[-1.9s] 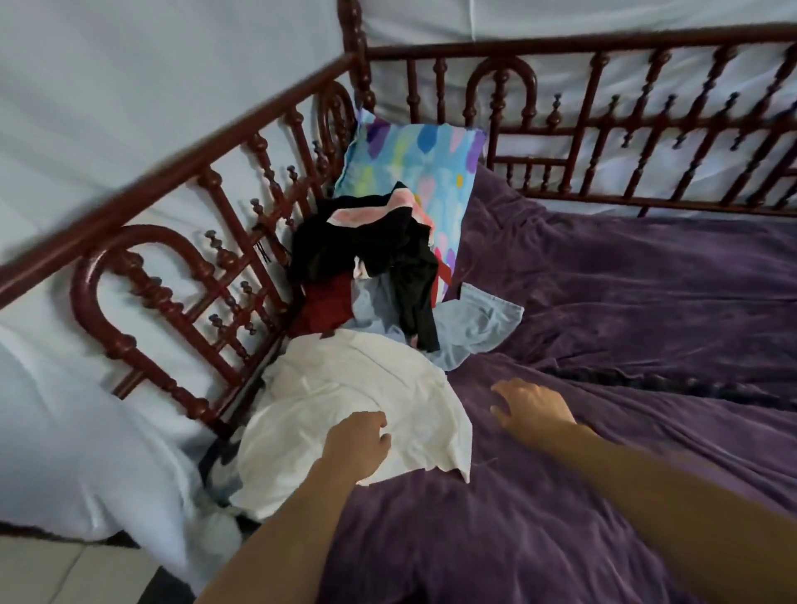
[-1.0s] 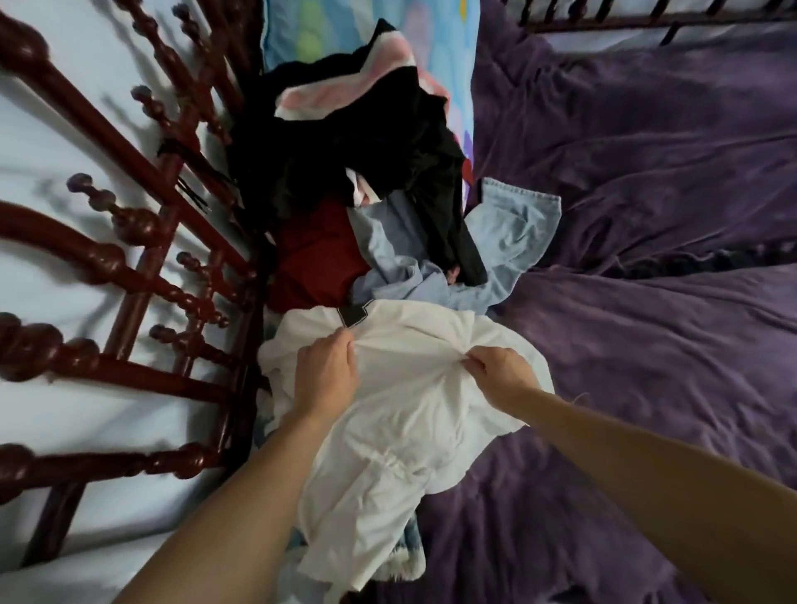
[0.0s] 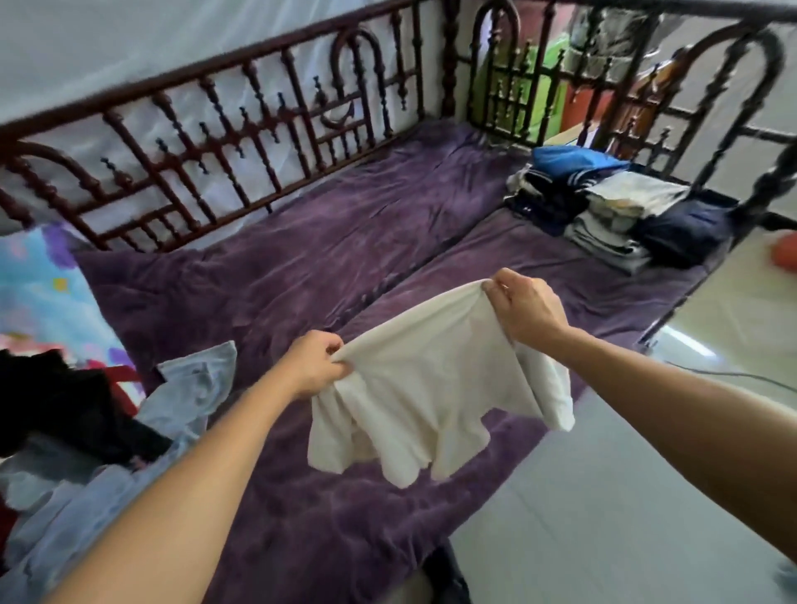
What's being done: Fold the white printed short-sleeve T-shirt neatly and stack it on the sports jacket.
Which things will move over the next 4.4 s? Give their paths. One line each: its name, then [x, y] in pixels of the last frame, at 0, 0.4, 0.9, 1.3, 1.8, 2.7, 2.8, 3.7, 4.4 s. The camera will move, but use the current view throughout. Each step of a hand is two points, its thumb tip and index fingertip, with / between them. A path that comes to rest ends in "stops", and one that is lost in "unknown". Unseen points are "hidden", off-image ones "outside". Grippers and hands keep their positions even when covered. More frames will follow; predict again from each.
white printed T-shirt: [433, 374] [481, 330] [475, 331] [479, 337] [554, 255] [637, 199] [624, 208] [470, 283] [451, 324]
left hand: [348, 368]/[341, 371] [411, 319]/[412, 314] [488, 394]/[477, 380] [477, 394]/[478, 399] [483, 290]/[473, 304] [439, 230]/[425, 232] [431, 232]/[419, 233] [357, 279]/[343, 281] [360, 355]/[362, 353]
right hand: [487, 279]/[501, 294] [531, 285]/[536, 295] [557, 358]/[544, 349] [551, 349]/[539, 350] [599, 233]/[588, 235] [647, 123]/[665, 128] [637, 131]/[657, 135] [472, 237]/[470, 234] [481, 350]/[467, 331]

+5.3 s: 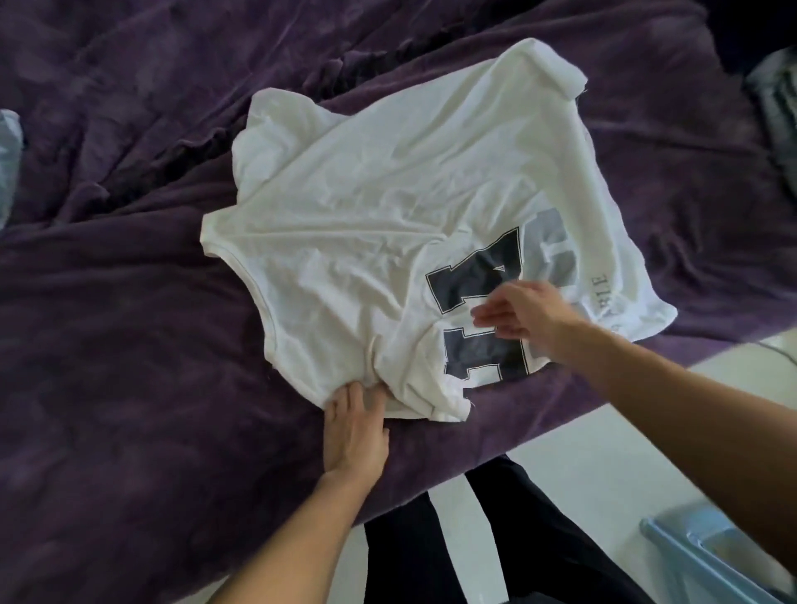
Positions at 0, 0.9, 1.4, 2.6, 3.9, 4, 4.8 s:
white printed T-shirt: [430, 243] [450, 215] [444, 224] [417, 206] [421, 214] [424, 217] [441, 215]
left hand: [391, 427]/[384, 386] [328, 272]/[304, 275] [315, 379]/[307, 397] [234, 131]/[217, 132] [328, 251]/[334, 249] [364, 228]/[368, 207] [270, 308]/[263, 319]
right hand: [488, 301]/[486, 305] [661, 193]/[663, 184] [607, 242]/[619, 244] [545, 84]/[554, 67] [487, 174]/[476, 152] [489, 170]/[485, 135] [382, 270]/[364, 230]

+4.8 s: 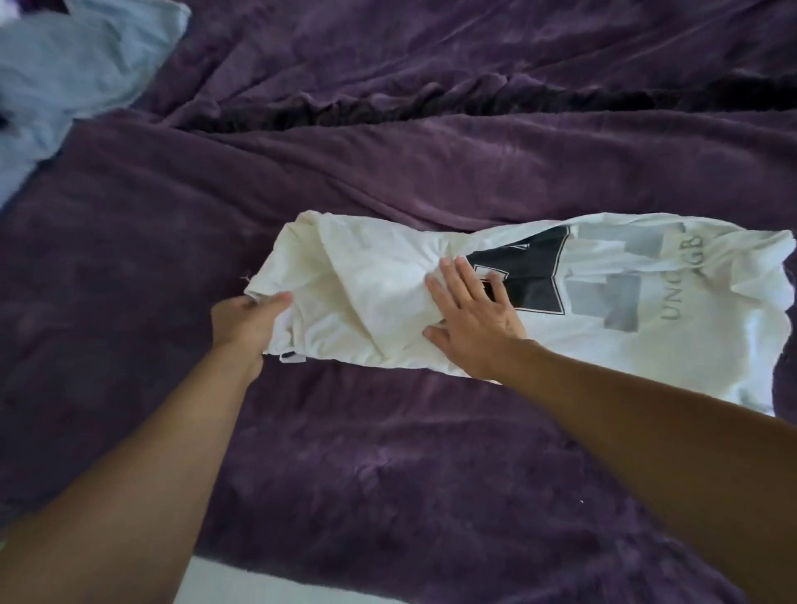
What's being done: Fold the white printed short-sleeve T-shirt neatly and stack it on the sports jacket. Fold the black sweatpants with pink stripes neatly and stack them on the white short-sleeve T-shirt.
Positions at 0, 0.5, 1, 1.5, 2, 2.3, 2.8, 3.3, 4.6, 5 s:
white printed T-shirt: [523, 299] [594, 309] [612, 306] [623, 293] [502, 276] [503, 291] [508, 308] [733, 514] outside outside
left hand: [294, 299]/[281, 306] [542, 245]/[533, 230] [595, 352]/[591, 288] [458, 270]/[436, 247] [429, 259]/[427, 225] [447, 256]/[446, 227] [548, 250]/[619, 247] [682, 416]/[700, 390] outside outside
right hand: [426, 322]/[431, 270] [682, 322]/[691, 290] [781, 311]/outside [717, 235]/[733, 244] [505, 319]/[523, 273] [509, 332]/[535, 288] [537, 365]/[555, 365] [782, 590]/[783, 600] outside outside

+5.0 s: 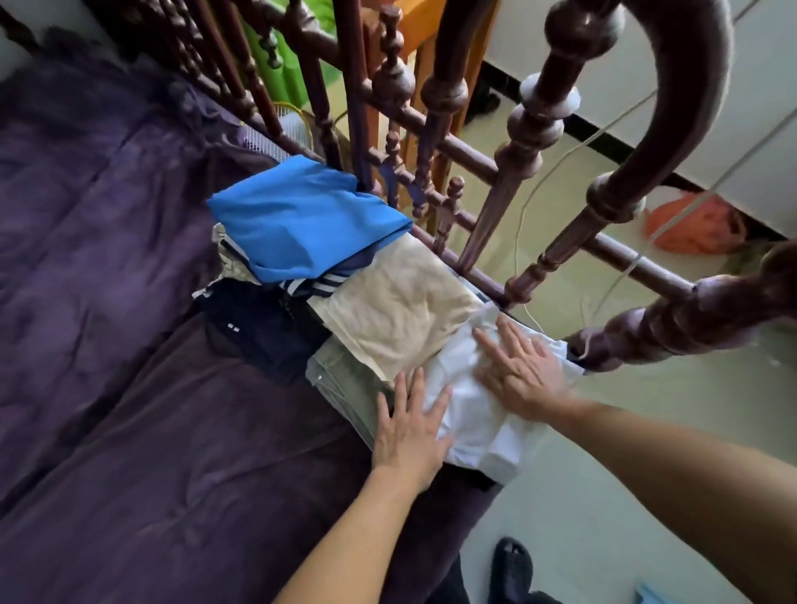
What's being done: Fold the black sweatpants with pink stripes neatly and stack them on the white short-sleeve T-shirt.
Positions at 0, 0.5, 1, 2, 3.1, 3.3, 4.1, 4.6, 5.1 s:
white printed T-shirt: [488, 401] [484, 378] stops
left hand: [450, 430]/[447, 379] outside outside unknown
right hand: [477, 367]/[478, 325] [428, 511]/[438, 502] outside unknown

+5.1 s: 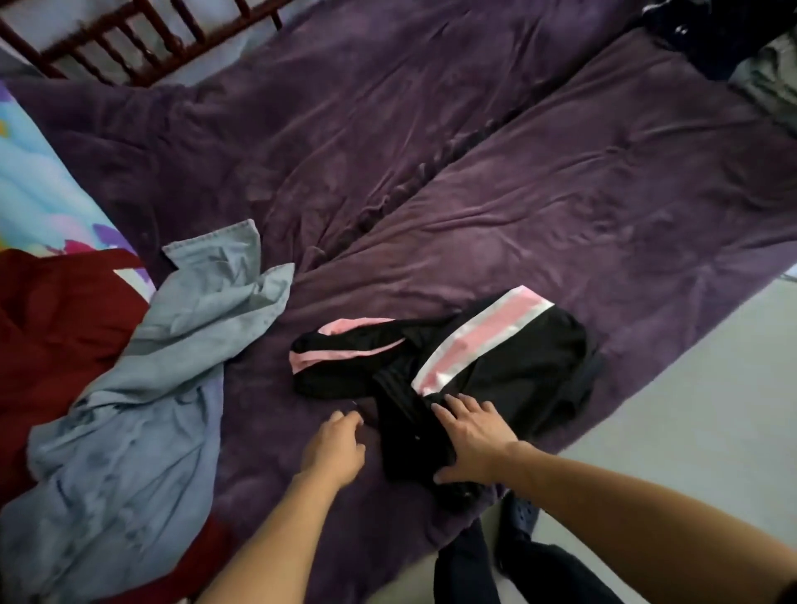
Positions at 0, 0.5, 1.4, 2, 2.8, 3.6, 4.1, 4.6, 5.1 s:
black sweatpants with pink stripes: [455, 374] [461, 368] [637, 324] [633, 216] [654, 195] [599, 177] [576, 145] [620, 211] [623, 234]
left hand: [361, 439]/[360, 417] [459, 384]/[443, 384] [634, 143]/[662, 132] outside [719, 29]/[715, 27] [535, 119]/[524, 119] [592, 102]/[572, 105] [668, 232]/[658, 243] [555, 291]/[551, 283]
right hand: [437, 477]/[436, 400] [537, 385]/[514, 361] outside outside outside [685, 3]/[693, 20] outside [764, 130]/[760, 126] [592, 166]/[579, 155]

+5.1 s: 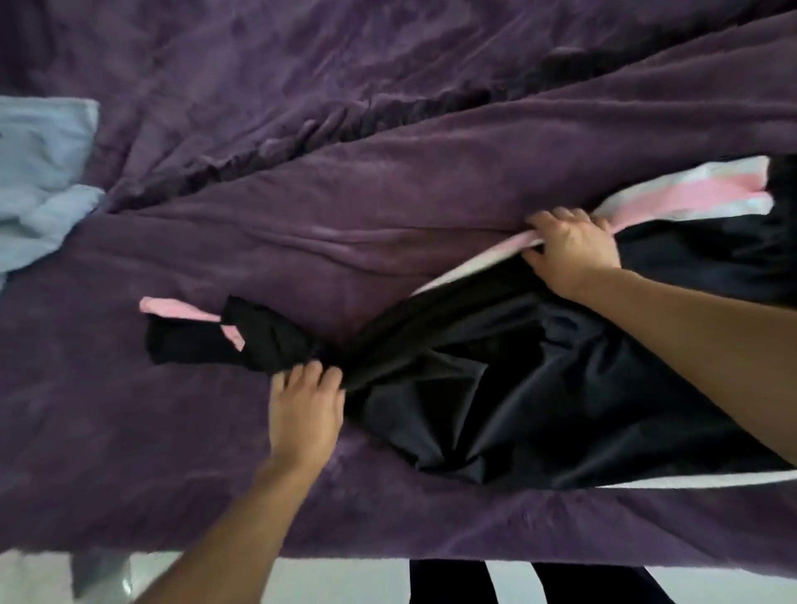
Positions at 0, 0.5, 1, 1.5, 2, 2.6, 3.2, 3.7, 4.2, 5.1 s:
black sweatpants with pink stripes: [523, 361] [470, 381] [429, 328] [359, 301] [370, 307] [402, 325] [407, 323] [418, 333] [460, 333] [505, 306]
left hand: [331, 405]/[327, 394] [249, 356]/[253, 314] [156, 252]/[125, 236] [91, 222]/[84, 224] [128, 268]/[96, 246] [180, 358]/[172, 343] [176, 400]/[178, 372] [192, 415]/[208, 393] [522, 501]/[528, 464] [445, 268]/[448, 249]
right hand: [530, 253]/[533, 221] [436, 278]/[439, 259] [407, 178]/[424, 151] [320, 274]/[334, 267] [295, 315]/[299, 302] [431, 387]/[436, 351] [385, 412]/[382, 393] [400, 451]/[401, 438] [752, 509]/[753, 444] outside

